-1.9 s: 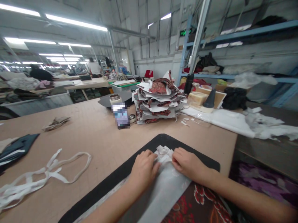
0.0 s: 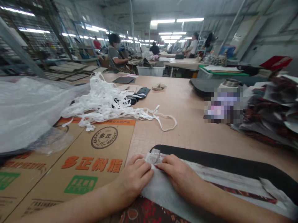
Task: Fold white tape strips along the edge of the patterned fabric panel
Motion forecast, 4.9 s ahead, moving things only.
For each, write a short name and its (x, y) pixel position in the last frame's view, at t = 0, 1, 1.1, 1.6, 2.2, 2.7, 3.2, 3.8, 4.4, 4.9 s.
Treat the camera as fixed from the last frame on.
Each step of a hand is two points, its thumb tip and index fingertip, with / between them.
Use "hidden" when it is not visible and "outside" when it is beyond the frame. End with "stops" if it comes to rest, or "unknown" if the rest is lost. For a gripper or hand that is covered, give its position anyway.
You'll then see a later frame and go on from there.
red floral fabric panel with white backing: (196, 204) (187, 203) (187, 201) (187, 198) (187, 198) (190, 196) (209, 210) outside stops
left hand: (150, 177)/(156, 175) (147, 169)/(151, 161) (146, 167)/(151, 158) (146, 167)/(149, 154) (150, 172)/(151, 171) (150, 172)/(152, 170) (159, 169)/(161, 172) (270, 203)/(274, 203) (268, 202)/(274, 202) (270, 205)/(274, 203)
right hand: (164, 170)/(156, 172) (165, 172)/(162, 174) (164, 169)/(159, 169) (159, 164)/(153, 167) (154, 160)/(153, 164) (154, 155)/(152, 158) (242, 210)/(226, 199) outside/(282, 207) (282, 197)/(279, 200) (283, 199)/(279, 200)

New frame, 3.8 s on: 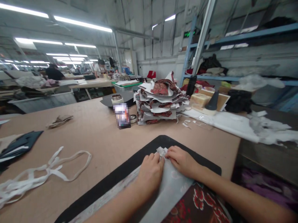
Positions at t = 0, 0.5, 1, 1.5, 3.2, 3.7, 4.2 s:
red floral fabric panel with white backing: (170, 193) (170, 192) (170, 194) (170, 196) outside (128, 214) outside
left hand: (161, 164)/(164, 161) (161, 164)/(164, 161) (162, 165)/(164, 161) (161, 165)/(163, 163) outside outside unknown
right hand: (170, 157)/(167, 160) (165, 154)/(165, 156) (165, 155)/(165, 156) (165, 154)/(164, 153) (130, 194)/(130, 197) (153, 190)/(141, 184) outside

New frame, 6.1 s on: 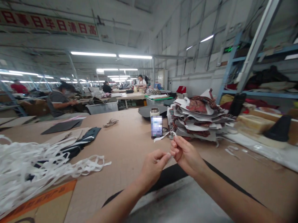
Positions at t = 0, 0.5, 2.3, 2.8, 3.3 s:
white tape strip: (170, 134) (137, 151) (147, 211) (149, 216) (152, 215)
left hand: (173, 155)/(173, 159) (93, 133)/(93, 136) outside outside outside
right hand: (177, 137)/(178, 141) (196, 123)/(196, 124) unknown

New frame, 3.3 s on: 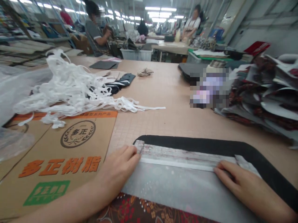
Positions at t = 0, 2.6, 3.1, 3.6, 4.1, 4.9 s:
red floral fabric panel with white backing: (179, 189) (223, 196) (251, 215) (249, 216) (224, 206) (176, 201)
white tape strip: (176, 164) (204, 164) (245, 175) (244, 174) hidden hidden
right hand: (214, 169)/(216, 174) (262, 189)/(259, 192) (265, 191)/(262, 193) (258, 182)/(244, 175) (257, 185)/(239, 173) (144, 163)/(140, 166)

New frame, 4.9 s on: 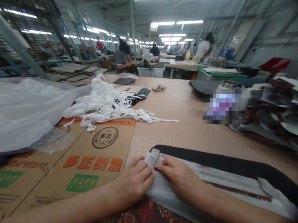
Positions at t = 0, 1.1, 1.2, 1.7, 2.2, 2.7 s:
red floral fabric panel with white backing: (196, 206) (185, 196) (185, 196) (186, 196) (190, 200) outside
left hand: (152, 179)/(156, 176) (147, 169)/(148, 161) (148, 168)/(149, 164) (150, 170)/(153, 168) (156, 167)/(157, 169) (254, 196)/(257, 197)
right hand: (161, 170)/(157, 172) (157, 165)/(155, 168) (156, 164)/(155, 167) (154, 158)/(151, 159) (206, 190)/(196, 184) (291, 207)/(275, 200)

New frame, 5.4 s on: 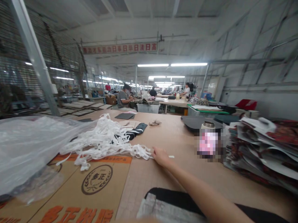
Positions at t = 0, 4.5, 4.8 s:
white tape strip: (151, 154) outside outside
left hand: outside/(173, 215) (141, 221)/outside outside

